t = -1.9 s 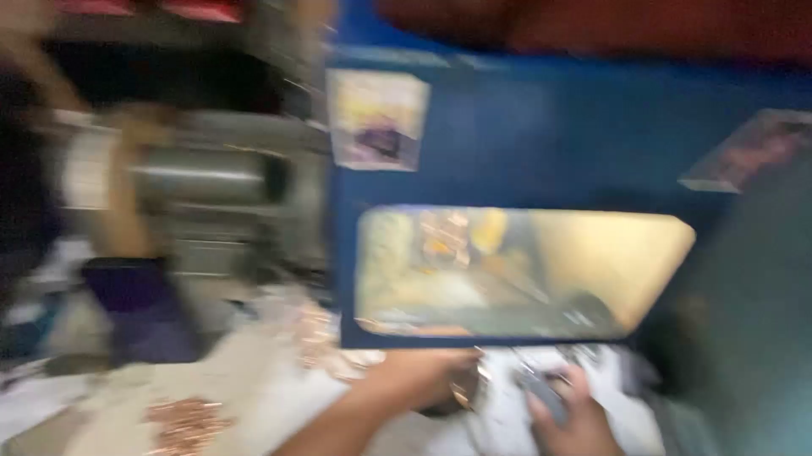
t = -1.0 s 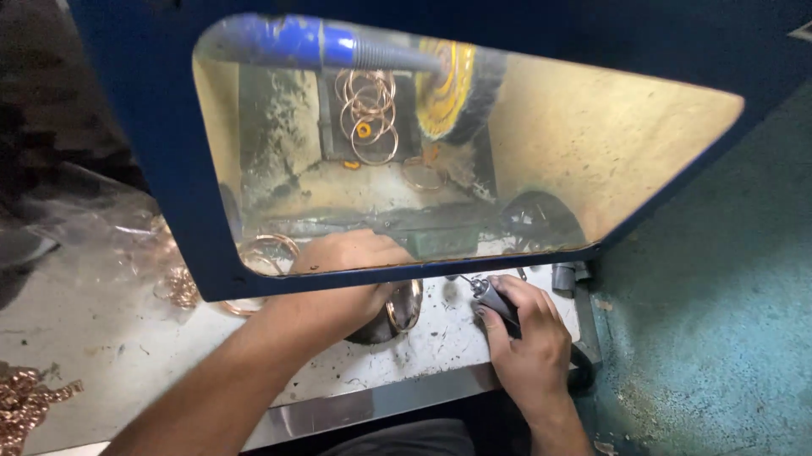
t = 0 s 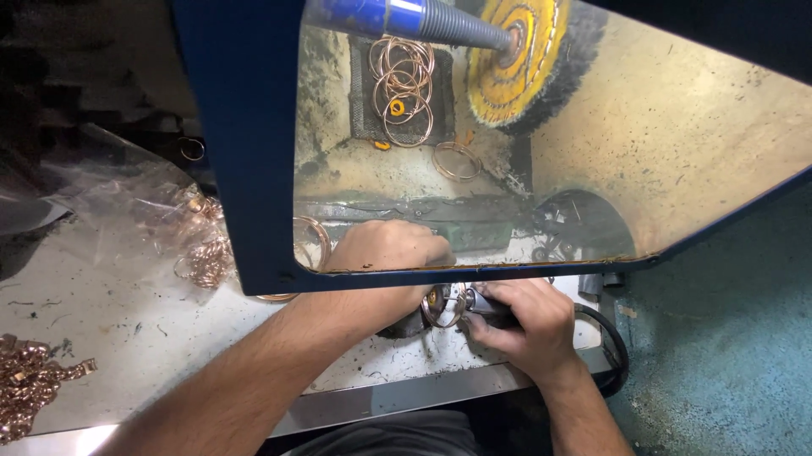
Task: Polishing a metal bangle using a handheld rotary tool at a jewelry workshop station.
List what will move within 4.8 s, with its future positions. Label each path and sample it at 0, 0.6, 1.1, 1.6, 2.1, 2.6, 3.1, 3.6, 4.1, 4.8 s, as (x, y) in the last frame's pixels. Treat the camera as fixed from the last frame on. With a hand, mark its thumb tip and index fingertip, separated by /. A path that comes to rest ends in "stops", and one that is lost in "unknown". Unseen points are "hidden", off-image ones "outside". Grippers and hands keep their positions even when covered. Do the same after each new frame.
gray handheld rotary tool: (492, 305) (528, 305) (561, 308) (558, 313) (559, 310) (560, 308) (565, 307) stops
rose-gold bangle: (443, 304) (445, 297) (448, 333) (308, 277) hidden hidden hidden hidden hidden hidden
golden metal bangle: hidden hidden hidden hidden hidden (399, 96) (436, 255) (444, 293) (466, 159) (453, 130)
left hand: (433, 268)/(439, 270) (431, 262)/(424, 268) (435, 324)/(450, 310) (313, 314)/(291, 285) (328, 310)/(321, 282) (413, 151)/(385, 147) (445, 286)/(447, 254) (456, 333)/(476, 244) (476, 197)/(499, 135) (373, 122)/(365, 133)
right hand: (468, 313)/(483, 289) (495, 306)/(525, 286) (544, 301)/(558, 287) (532, 308)/(557, 291) (534, 300)/(562, 290) (536, 298)/(567, 288) (536, 303)/(563, 293) (534, 300)/(567, 290) stops

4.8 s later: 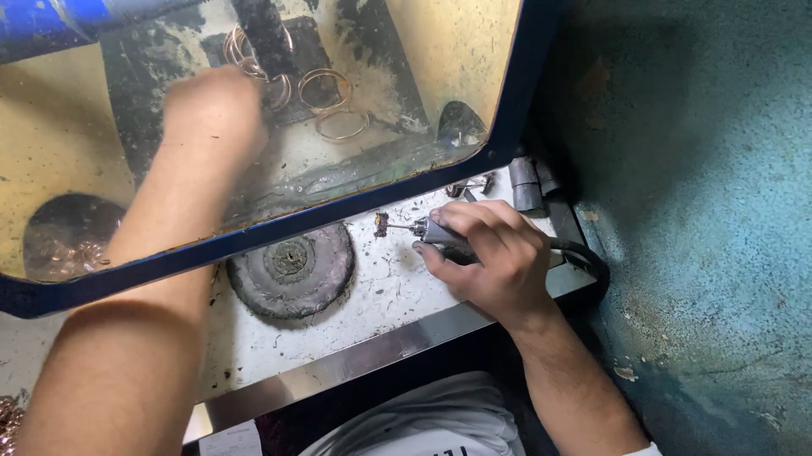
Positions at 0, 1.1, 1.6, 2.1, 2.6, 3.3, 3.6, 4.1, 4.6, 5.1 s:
gray handheld rotary tool: (449, 237) (447, 237) (448, 238) (449, 239) (448, 238) (442, 244) (433, 240) (416, 232) (431, 240) (440, 240)
rose-gold bangle: (269, 91) (272, 198) (281, 203) (277, 206) (304, 217) (319, 245) (322, 245) (342, 243) (330, 240) (317, 257)
left hand: (228, 116)/(238, 130) (289, 219)/(289, 164) (302, 241)/(285, 177) (303, 245)/(277, 172) (320, 262)/(306, 183) (322, 270)/(323, 199) (330, 268)/(325, 201) (352, 271)/(353, 203) (338, 267)/(329, 203) (318, 283)/(320, 281)
right hand: (422, 236)/(442, 217) (419, 242)/(439, 220) (419, 242)/(440, 220) (421, 243)/(440, 221) (421, 239)/(439, 218) (429, 254)/(445, 209) (417, 245)/(440, 215) (406, 243)/(422, 220) (411, 245)/(435, 211) (424, 251)/(434, 209)

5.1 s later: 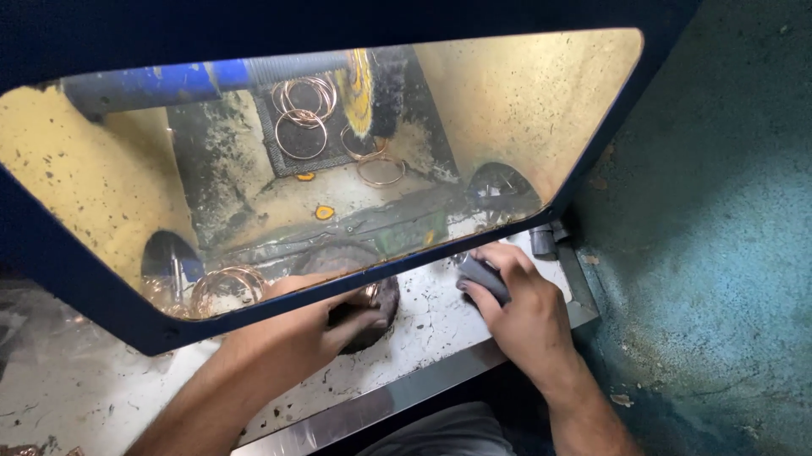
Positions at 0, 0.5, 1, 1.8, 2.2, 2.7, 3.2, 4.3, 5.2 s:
gray handheld rotary tool: (483, 279) (467, 283) (447, 284) (446, 285) (446, 285) (447, 282) (444, 284) (496, 269) (443, 283)
rose-gold bangle: (372, 293) (393, 295) (395, 297) (396, 298) (393, 298) (393, 298) (395, 296) (390, 293) (395, 299)
left hand: (376, 317)/(371, 316) (407, 322)/(394, 272) (400, 318)/(405, 263) (402, 312)/(405, 262) (399, 311)/(403, 259) (400, 313)/(403, 259) (398, 316)/(404, 257) (397, 317)/(402, 252) (400, 327)/(392, 258)
right hand: (466, 288)/(481, 251) (452, 294)/(456, 267) (420, 287)/(435, 263) (417, 284)/(429, 264) (417, 285)/(430, 263) (420, 287)/(438, 263) (416, 284)/(430, 262) (456, 271)/(495, 249) (426, 284)/(431, 262)

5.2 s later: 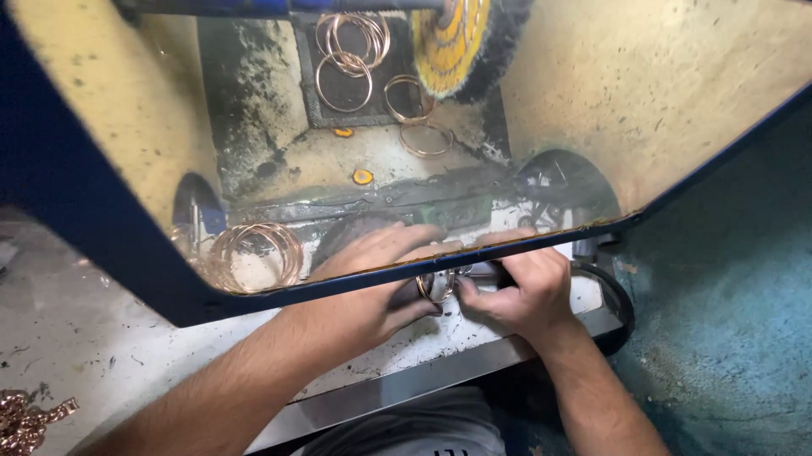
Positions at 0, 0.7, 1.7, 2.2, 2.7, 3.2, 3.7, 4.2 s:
gray handheld rotary tool: (486, 272) (487, 273) (490, 273) (487, 279) (485, 281) (486, 288) (490, 274) (549, 268)
rose-gold bangle: (435, 282) (439, 286) (440, 291) (439, 294) (439, 292) (439, 300) (437, 296) (433, 282)
left hand: (437, 313)/(439, 238) (443, 309)/(446, 244) (435, 313)/(465, 265) (437, 340)/(463, 265) (431, 317)/(453, 252) (433, 320)/(464, 270) (434, 314)/(458, 266) (433, 316)/(434, 245)
right hand: (466, 270)/(476, 248) (465, 267)/(480, 248) (469, 274)/(481, 253) (469, 286)/(480, 259) (466, 287)/(472, 263) (468, 294)/(474, 271) (466, 277)/(481, 256) (523, 274)/(553, 253)

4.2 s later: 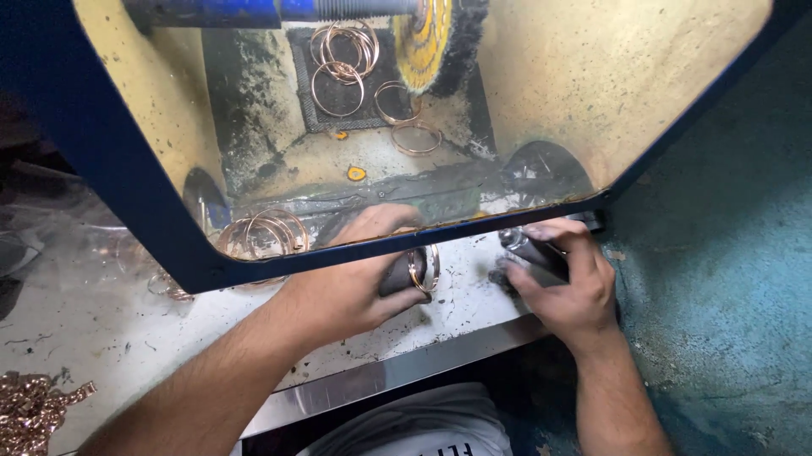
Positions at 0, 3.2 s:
left hand: (425, 301)/(423, 234) (416, 273)/(458, 227)

